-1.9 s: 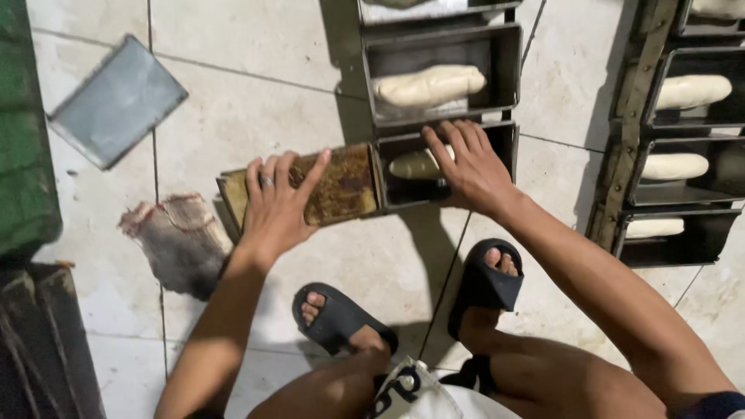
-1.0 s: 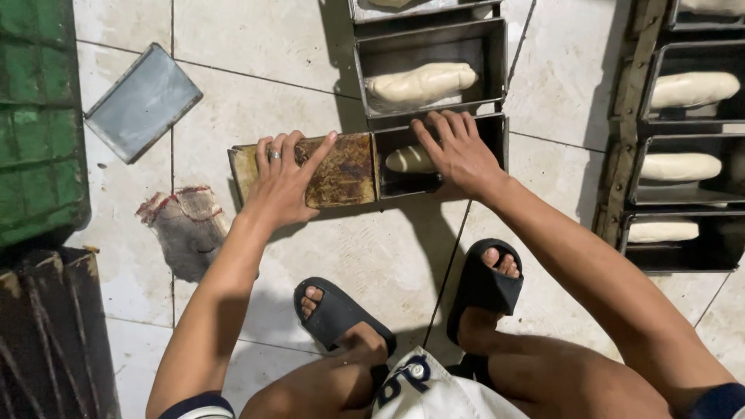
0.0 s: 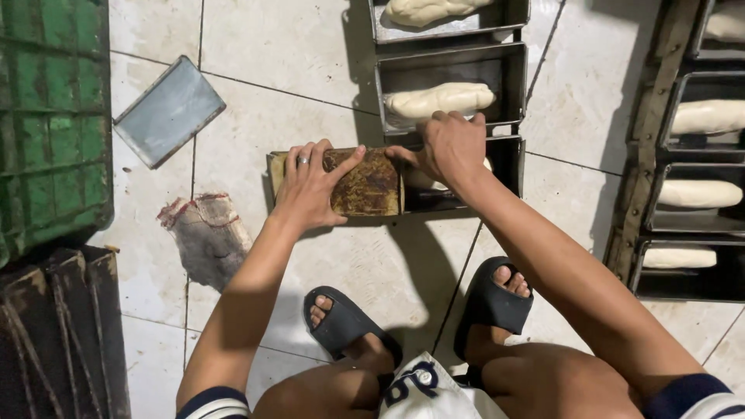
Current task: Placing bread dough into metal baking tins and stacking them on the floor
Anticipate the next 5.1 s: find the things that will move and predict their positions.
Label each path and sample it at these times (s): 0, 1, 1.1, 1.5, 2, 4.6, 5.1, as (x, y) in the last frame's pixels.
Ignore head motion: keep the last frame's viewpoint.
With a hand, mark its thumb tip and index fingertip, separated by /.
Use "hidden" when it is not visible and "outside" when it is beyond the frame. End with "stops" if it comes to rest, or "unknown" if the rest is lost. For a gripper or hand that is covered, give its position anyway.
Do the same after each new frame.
dark-stained metal tin lid: (336, 183) (429, 162) (433, 159) (397, 161) stops
small grey metal lid: (169, 112) (169, 112) (169, 112) (141, 131) (258, 170) (123, 128) (123, 128)
four joined loaf tins with dough: (451, 64) (411, 34) stops
left hand: (340, 221)/(362, 151) (389, 139)/(346, 125) (387, 140)/(349, 125) (185, 149)/(176, 147) (234, 163)/(232, 155) unknown
right hand: (395, 149)/(424, 136) (533, 128)/(482, 118) (534, 128)/(484, 118) (551, 108)/(548, 95) (526, 90)/(542, 73) (538, 138)/(587, 101) (483, 140)/(517, 79)

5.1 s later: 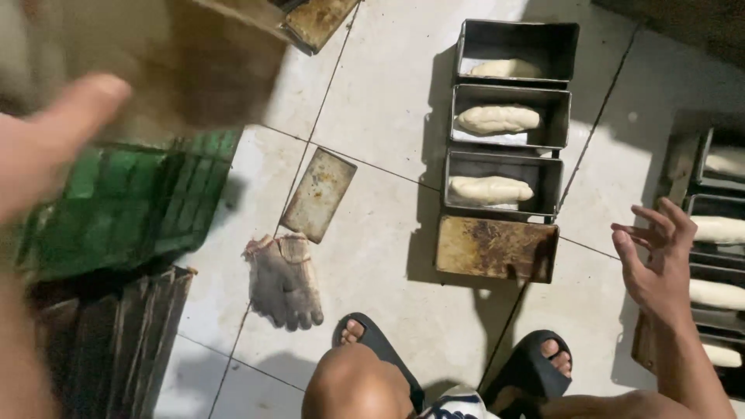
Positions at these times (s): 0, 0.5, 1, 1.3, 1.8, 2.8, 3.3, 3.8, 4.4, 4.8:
stack of stained metal lids: (163, 64) (351, 207) (304, 184) (344, 210) (423, 228) stops
stained metal tin lid: hidden hidden hidden hidden (382, 224) (458, 173) (497, 181) (544, 185) (568, 189) (568, 189)
stained metal tin lid: hidden hidden hidden hidden hidden hidden hidden hidden (349, 205) (381, 191)
four joined loaf tins with dough: (508, 151) (508, 151) (508, 151) (508, 151) (508, 151) (514, 166) (522, 164) (518, 160) (545, 153) (545, 153)
left hand: (109, 90)/(98, 85) (318, 240)/(323, 236) (292, 225)/(299, 222) (344, 259)/(300, 272) (375, 266)/(337, 204) (415, 216)/(463, 168) (450, 160)/(416, 150) (479, 186)/(450, 158) (373, 219)/(338, 153) (388, 178)/(324, 174)
right hand: (616, 239)/(664, 201) (604, 260)/(632, 230) (600, 253)/(628, 217) (568, 259)/(581, 214) (556, 253)/(560, 214) (539, 234)/(550, 170) (567, 195)/(575, 196) (577, 197)/(575, 187) (591, 184)/(625, 163) (432, 231)/(429, 208)

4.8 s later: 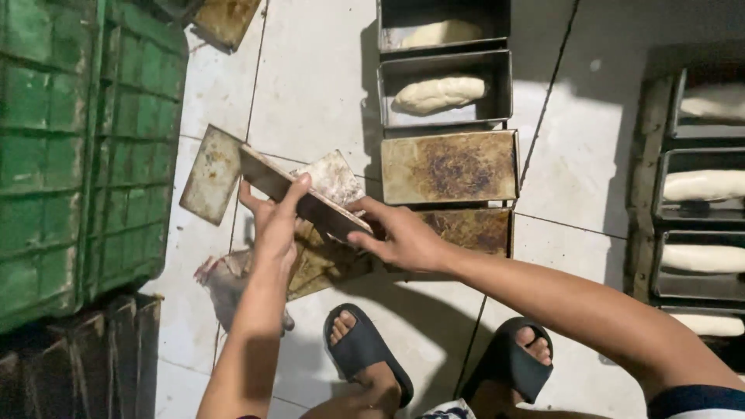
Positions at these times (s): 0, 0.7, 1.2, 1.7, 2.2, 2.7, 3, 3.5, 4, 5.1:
stained metal tin lid: (305, 196) (403, 120) (347, 110) (348, 109) (396, 102) (486, 93) (491, 110) (463, 105) stops
stained metal tin lid: (329, 178) (329, 178) (329, 178) (329, 178) (329, 178) (329, 178) (329, 178) (332, 221) (335, 45) (363, 53)
four joined loaf tins with dough: (447, 127) (447, 127) (478, 146) (476, 148) (478, 144) (479, 135) (487, 154) (481, 166) (467, 171) (466, 183)
left hand: (302, 183)/(240, 190) (396, 170)/(429, 74) (355, 156)/(368, 67) (359, 156)/(374, 66) (404, 155)/(413, 60) (447, 69)/(406, 62) (427, 108)/(403, 74) (339, 223)/(364, 188) (354, 97)/(358, 5) (373, 102)/(391, 16)
right hand: (345, 239)/(341, 212) (456, 102)/(444, 99) (503, 123)/(494, 68) (490, 152)/(487, 65) (483, 153)/(494, 62) (533, 99)/(542, 103) (559, 132)/(564, 116) (530, 91)/(568, 31) (460, 94)/(456, 11) (412, 35)/(471, 33)

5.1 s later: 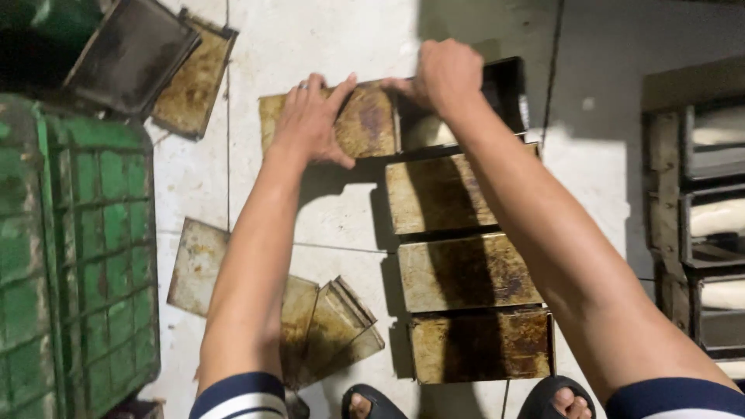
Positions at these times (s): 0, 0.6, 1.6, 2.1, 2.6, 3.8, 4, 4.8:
stained metal tin lid: (331, 122) (318, 122) (398, 126) (415, 111) (409, 110) (413, 104) stops
four joined loaf tins with dough: (463, 233) (462, 229) (458, 229) (451, 225) (446, 226) (441, 216) (447, 223) (448, 223)
left hand: (351, 164)/(355, 72) (237, 102)/(252, 106) (361, 142)/(330, 109) (394, 104)/(324, 74) (398, 142)/(320, 77) (393, 149)/(360, 115) (398, 152)/(361, 111) (398, 158)/(358, 119)
right hand: (382, 85)/(444, 75) (442, 52)/(498, 65) (473, 87)/(492, 82) (481, 90)/(488, 84) (471, 108)/(480, 95) (418, 129)/(440, 63) (431, 135)/(438, 64) (412, 140)/(444, 64)

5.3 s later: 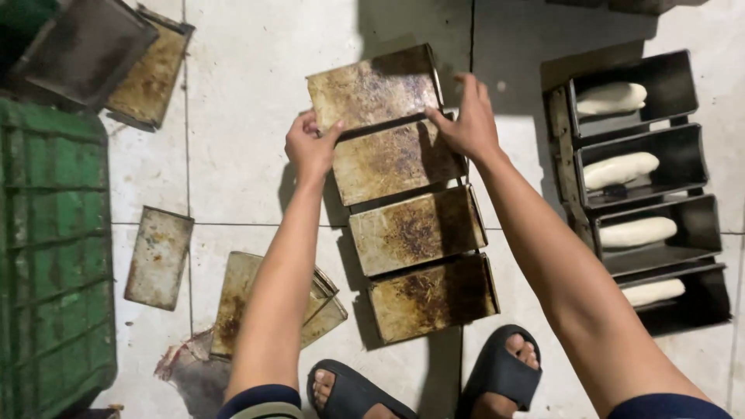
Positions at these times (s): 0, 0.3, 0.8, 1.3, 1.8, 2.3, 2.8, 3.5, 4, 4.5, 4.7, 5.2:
stained metal tin lid: (374, 91) (371, 86) (361, 91) (350, 84) (359, 85) (362, 79) (385, 73) (392, 69) (395, 66) stops
four joined loaf tins with dough: (407, 196) (420, 190) (427, 193) (423, 190) (425, 194) (427, 191) (417, 189) (421, 182) (420, 179) (422, 181) (421, 189) (421, 181)
left hand: (340, 122)/(319, 109) (328, 124)/(311, 116) (339, 137)/(317, 125) (336, 137)/(314, 122) (299, 78)/(302, 81) (326, 79)/(302, 89) (343, 63)/(309, 66) (390, 105)/(328, 85) unknown
right hand: (426, 106)/(459, 69) (430, 105)/(459, 87) (395, 108)/(433, 78) (400, 106)/(438, 75) (431, 91)/(471, 78) (442, 87)/(476, 76) (457, 80)/(459, 83) (457, 79)/(459, 77) (455, 81)/(456, 79) (456, 86)/(459, 86) (457, 88)/(460, 85) (456, 94)/(459, 92)

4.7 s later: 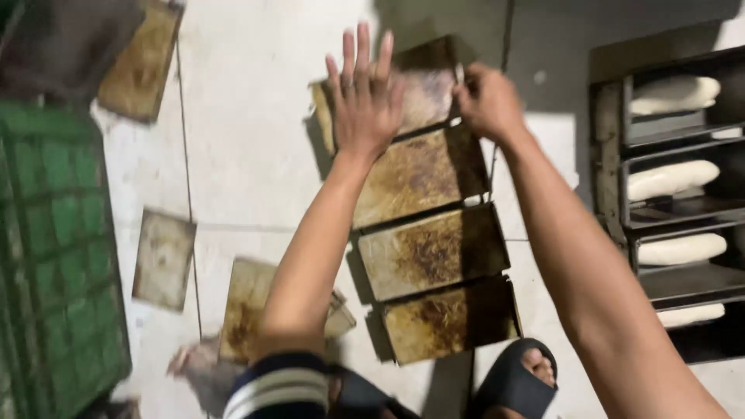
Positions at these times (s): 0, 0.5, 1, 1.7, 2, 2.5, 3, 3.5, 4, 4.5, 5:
stack of stained metal lids: (268, 311) (268, 311) (268, 311) (268, 311) (268, 311) (268, 311) (268, 311) (268, 311) (268, 311) (268, 311) (248, 311)
stained metal tin lid: (387, 91) (389, 83) (372, 103) (357, 116) (435, 147) (435, 147) (435, 147) (435, 147) hidden hidden hidden
four joined loaf tins with dough: (425, 214) (425, 203) (411, 230) (411, 230) (411, 230) (411, 230) (411, 230) (411, 230) hidden hidden hidden
four joined loaf tins with dough: (684, 228) (684, 228) (684, 228) (684, 228) (684, 228) (684, 228) (673, 215) (679, 193) (471, 180) (430, 175) (416, 166)
left hand: (398, 68)/(381, 31) (409, 73)/(391, 38) (406, 64)/(374, 23) (369, 85)/(349, 44) (370, 187)/(342, 136) (333, 282)/(296, 275) (621, 217)/(582, 226) (637, 208)/(557, 199) (421, 197)/(392, 196) (375, 199)/(357, 204) (292, 297)/(214, 264)
right hand: (458, 84)/(460, 79) (457, 90)/(460, 87) (504, 54)/(507, 45) (544, 71)/(557, 76) (519, 252)/(514, 227) (648, 238)/(647, 199) (727, 175)/(704, 185) outside/(726, 184) (553, 149)/(541, 165) (500, 144)/(498, 165) (518, 165)/(525, 143)

